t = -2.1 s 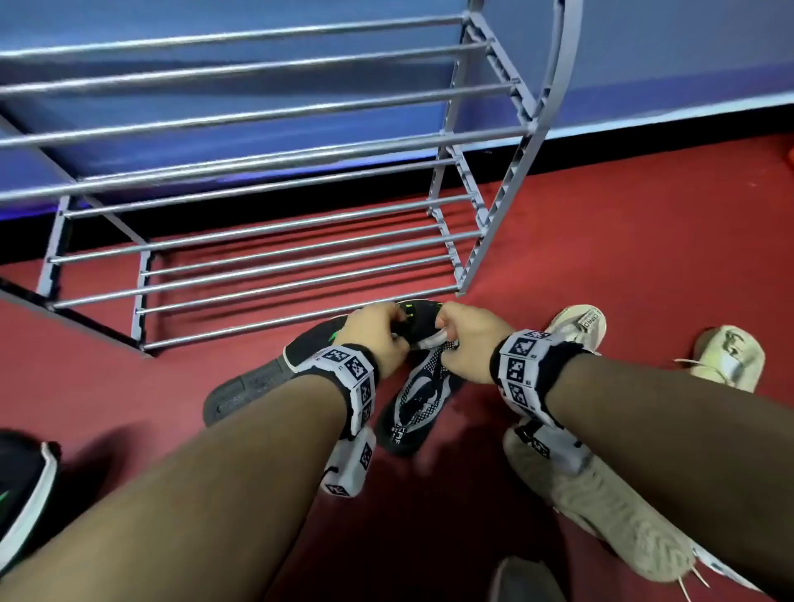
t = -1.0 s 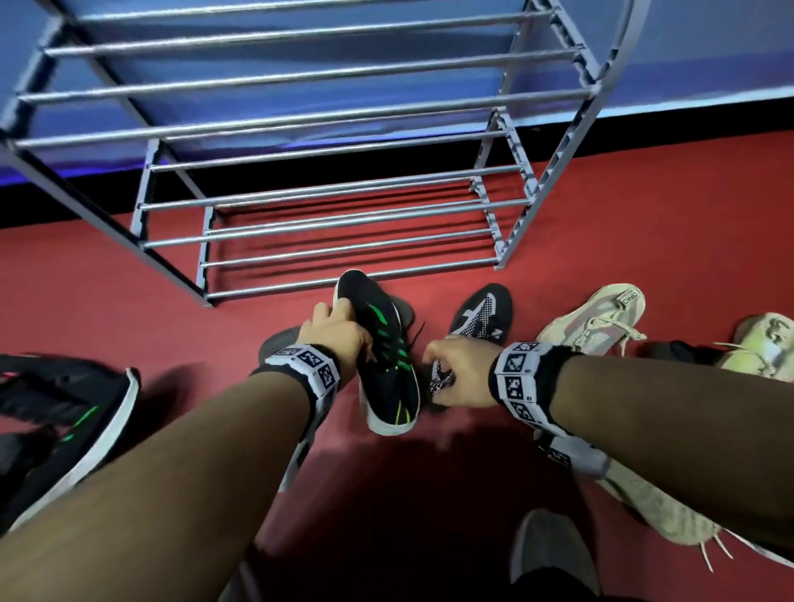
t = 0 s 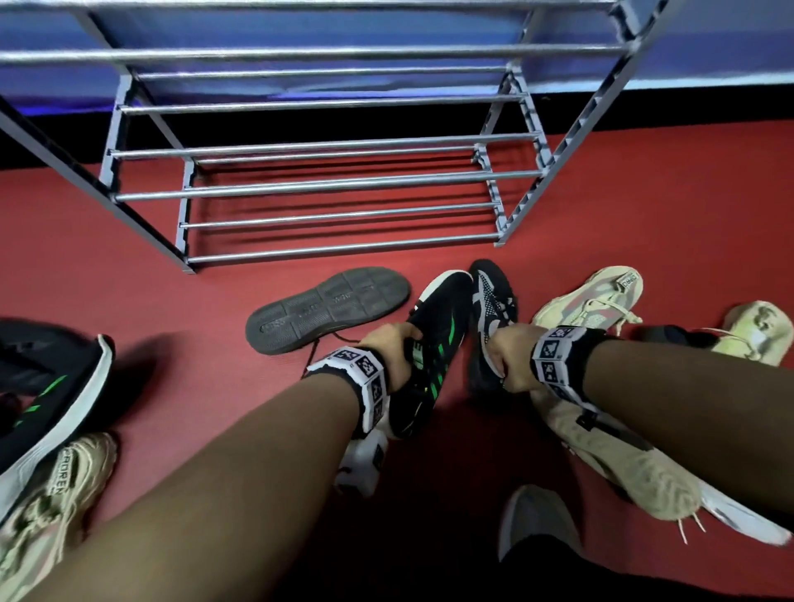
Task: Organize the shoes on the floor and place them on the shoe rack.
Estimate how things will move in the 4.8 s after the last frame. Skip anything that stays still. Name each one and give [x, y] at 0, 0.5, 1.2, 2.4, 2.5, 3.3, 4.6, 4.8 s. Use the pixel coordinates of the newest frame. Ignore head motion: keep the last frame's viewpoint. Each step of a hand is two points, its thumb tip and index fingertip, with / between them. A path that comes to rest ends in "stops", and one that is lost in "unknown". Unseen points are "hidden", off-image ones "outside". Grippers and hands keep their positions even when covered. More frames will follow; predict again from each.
black sneaker with green stripes: [434, 345] [413, 356] [409, 357] [431, 351] [435, 316] [423, 327] stops
black and white patterned sneaker: [494, 323] [485, 294] [485, 294] [491, 331] [495, 331] [514, 289] stops
dark sneaker with orange marks: [328, 309] [323, 305] [343, 308] [324, 340] stops
beige sneaker with neon yellow streak: [620, 459] [620, 459] [620, 459] [620, 459] [620, 459] [599, 437] [479, 352] [501, 356]
left hand: [409, 362]/[422, 339] [361, 328]/[364, 318] [321, 337]/[306, 303] [425, 332]/[401, 315] [456, 336]/[432, 325] [505, 379]/[502, 360] [486, 375]/[473, 331] [490, 371]/[489, 340]
right hand: [501, 374]/[498, 363] [411, 335]/[409, 309] [385, 343]/[374, 307] [502, 360]/[500, 339] [512, 360]/[521, 338] [571, 411]/[578, 399] [512, 370]/[506, 357] [548, 372]/[531, 350]

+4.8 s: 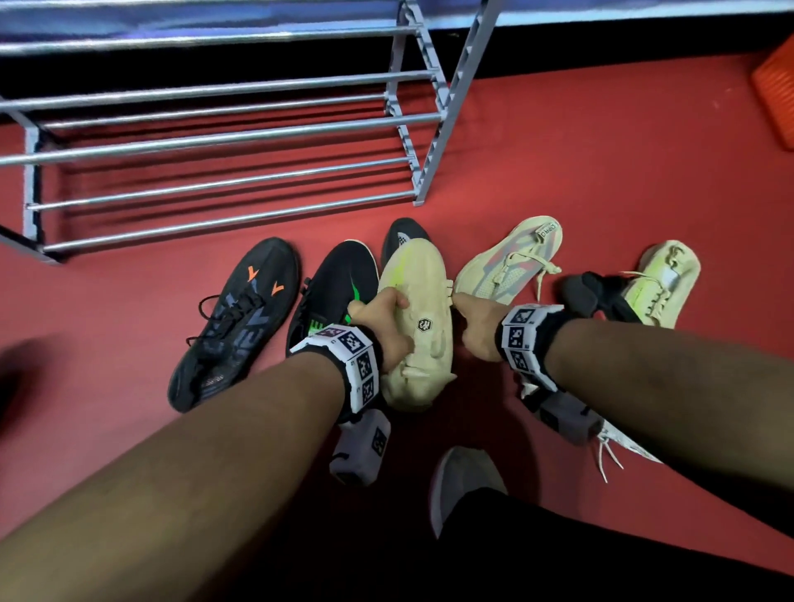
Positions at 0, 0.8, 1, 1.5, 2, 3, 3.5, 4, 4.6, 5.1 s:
beige sneaker with neon yellow streak: [416, 323] [434, 321] [415, 314] [334, 297] [242, 272] [266, 327] [238, 304] stops
white sneaker with mint accents: [614, 434] [596, 416] [567, 395] [430, 338] [399, 260] [335, 282] stops
black sneaker with green stripes: outside outside outside outside outside outside outside outside outside [198, 272]
left hand: [405, 339]/[405, 307] [418, 336]/[429, 314] [399, 320]/[404, 304] [312, 307]/[314, 291] [238, 287]/[233, 275] [242, 329]/[237, 325] [74, 335]/[80, 339] outside [7, 409]/outside [176, 341]/[183, 295]
right hand: [468, 333]/[452, 312] [539, 369]/[530, 353] [539, 340]/[502, 327] [476, 245]/[446, 242] [490, 205]/[479, 178] [359, 311]/[377, 319] [124, 338]/[142, 334] outside [94, 378]/[94, 378] [196, 353]/[196, 349]

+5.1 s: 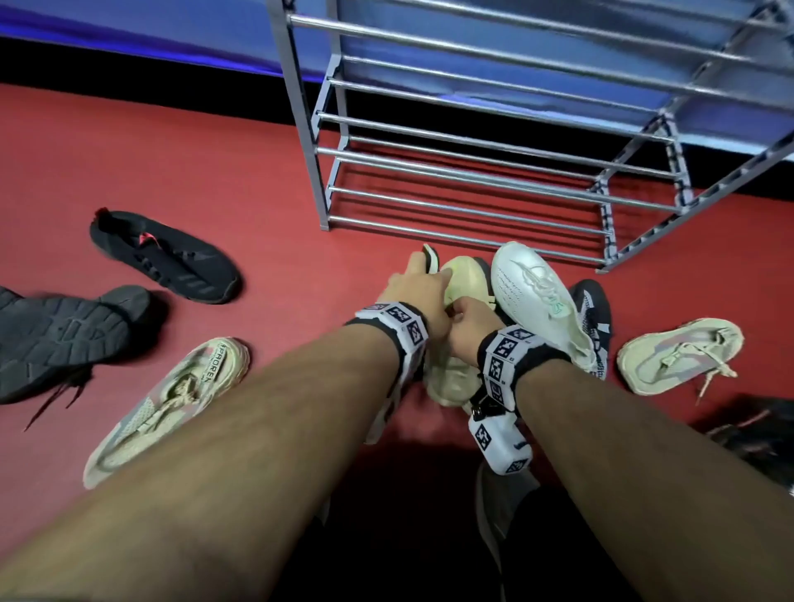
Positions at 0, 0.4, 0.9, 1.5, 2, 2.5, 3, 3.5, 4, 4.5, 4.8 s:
black sneaker with green stripes: [496, 373] [496, 373] [491, 367] [512, 357] [498, 301] [396, 317] [401, 323] [391, 329] [385, 335] [340, 297] [330, 310]
black sneaker with green stripes: [424, 267] [429, 314] [419, 329] [427, 318] [412, 285] [351, 291] [337, 301] [328, 307] [337, 300] [286, 288] [268, 287]
left hand: [444, 310]/[449, 280] [425, 318]/[414, 289] [441, 326]/[398, 308] [437, 265]/[405, 277] [400, 234]/[377, 234] [351, 304]/[353, 294] [327, 323]/[312, 315] [355, 344]/[339, 318] [335, 335]/[341, 314] [274, 319]/[284, 304] [287, 321]/[287, 314]
right hand: [443, 324]/[441, 321] [499, 333]/[494, 312] [505, 377]/[499, 353] [507, 330]/[534, 338] [531, 266]/[546, 271] [398, 364]/[412, 360] [412, 341]/[441, 331] [408, 333]/[419, 330] [394, 337]/[405, 338] [365, 302]/[368, 302] [344, 341]/[354, 320]

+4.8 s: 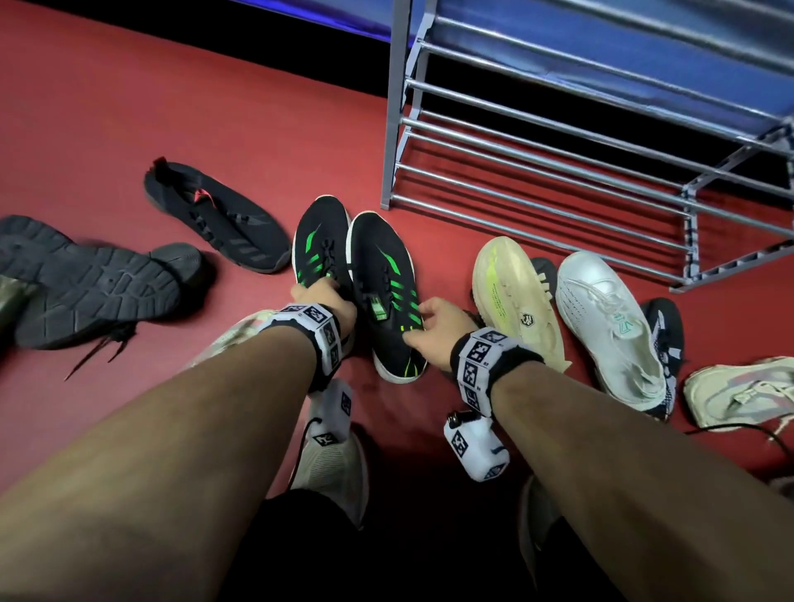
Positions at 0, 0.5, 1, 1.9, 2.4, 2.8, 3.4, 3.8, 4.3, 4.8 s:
black sneaker with green stripes: [386, 295] [389, 296] [387, 277] stops
beige sneaker with neon yellow streak: [519, 305] [519, 305] [516, 290] [520, 316] [576, 341] [590, 322] [569, 334] stops
beige sneaker with pink and grey trim: [233, 339] [233, 339] [233, 339] [233, 339] [233, 339] [233, 339] [233, 339] [190, 370] [226, 335] [400, 320]
left hand: [344, 303]/[342, 294] [376, 320]/[361, 292] [455, 319]/[441, 303] [526, 336]/[505, 304] [543, 364]/[539, 325] [490, 332]/[479, 323] [325, 335]/[294, 318] [303, 358]/[293, 348] [286, 279]/[273, 273] [431, 318]/[447, 308]
right hand: [404, 332]/[413, 310] [416, 340]/[416, 312] [490, 339]/[491, 314] [538, 349]/[545, 343] [599, 370]/[595, 372] [553, 321]/[562, 316] [342, 329]/[346, 316] [348, 345]/[351, 335] [356, 334]/[358, 326] [447, 292]/[443, 320]

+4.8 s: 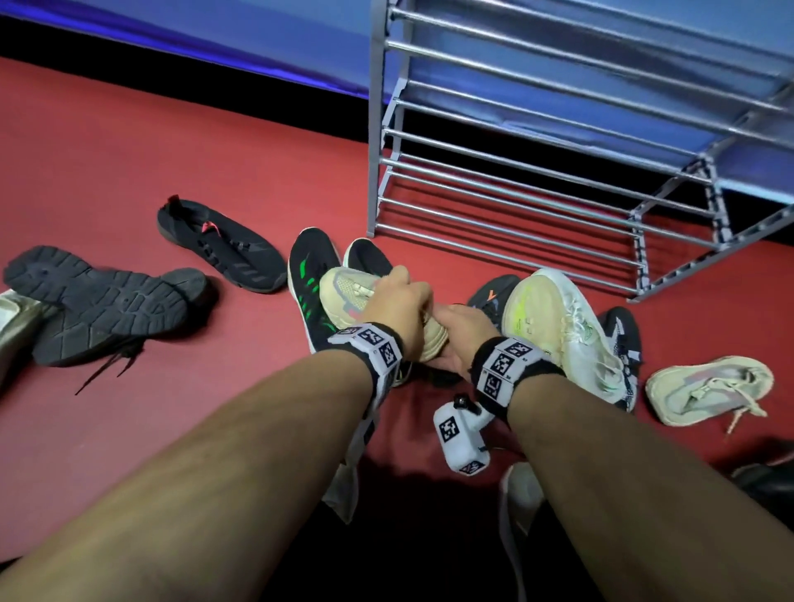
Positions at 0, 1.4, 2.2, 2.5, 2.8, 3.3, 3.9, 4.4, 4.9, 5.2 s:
beige sneaker with pink and grey trim: [378, 313] [540, 312] [560, 337] [558, 338] [556, 337] [532, 308] [509, 293] [492, 293] [585, 322] [634, 343]
beige sneaker with pink and grey trim: [708, 390] [708, 390] [696, 391] [688, 387] [685, 396] [670, 365] [538, 363] [526, 361] [665, 378] [691, 398]
left hand: [409, 321]/[422, 312] [549, 348]/[537, 329] [563, 370]/[558, 340] [562, 369]/[557, 339] [558, 366]/[555, 340] [550, 342]/[540, 318] [519, 327]/[514, 312] [502, 331]/[503, 313] [603, 350]/[601, 330] [652, 364]/[654, 346]
right hand: [421, 297]/[419, 322] [587, 347]/[584, 342] [636, 407]/[654, 393] [646, 405]/[654, 407] [666, 409]/[672, 415] [653, 341]/[660, 350] [606, 278]/[611, 298] [578, 329]/[588, 333] [765, 359]/[751, 366] outside/[782, 396]

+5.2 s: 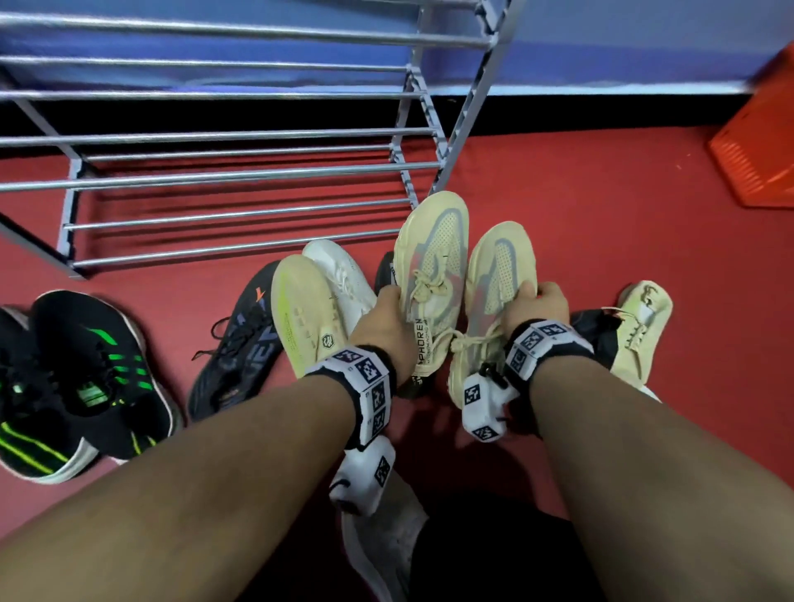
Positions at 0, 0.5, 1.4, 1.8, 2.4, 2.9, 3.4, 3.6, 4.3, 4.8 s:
beige sneaker with pink and grey trim: [431, 281] [463, 265] stops
beige sneaker with pink and grey trim: [494, 310] [545, 264] stops
black sneaker with red tabs: outside outside outside outside outside outside outside outside [38, 341] [82, 306]
left hand: [403, 317]/[404, 295] [419, 323]/[424, 310] [288, 306]/[289, 302] [66, 327]/[71, 322] outside outside outside outside [120, 377]/[115, 364] [162, 304]/[143, 298]
right hand: [536, 281]/[531, 293] [502, 297]/[510, 296] [340, 280]/[340, 283] [147, 297]/[152, 293] outside [37, 387]/[35, 377] [48, 381]/[47, 371] [46, 376]/[47, 364] [180, 340]/[185, 332] [184, 323]/[184, 307]

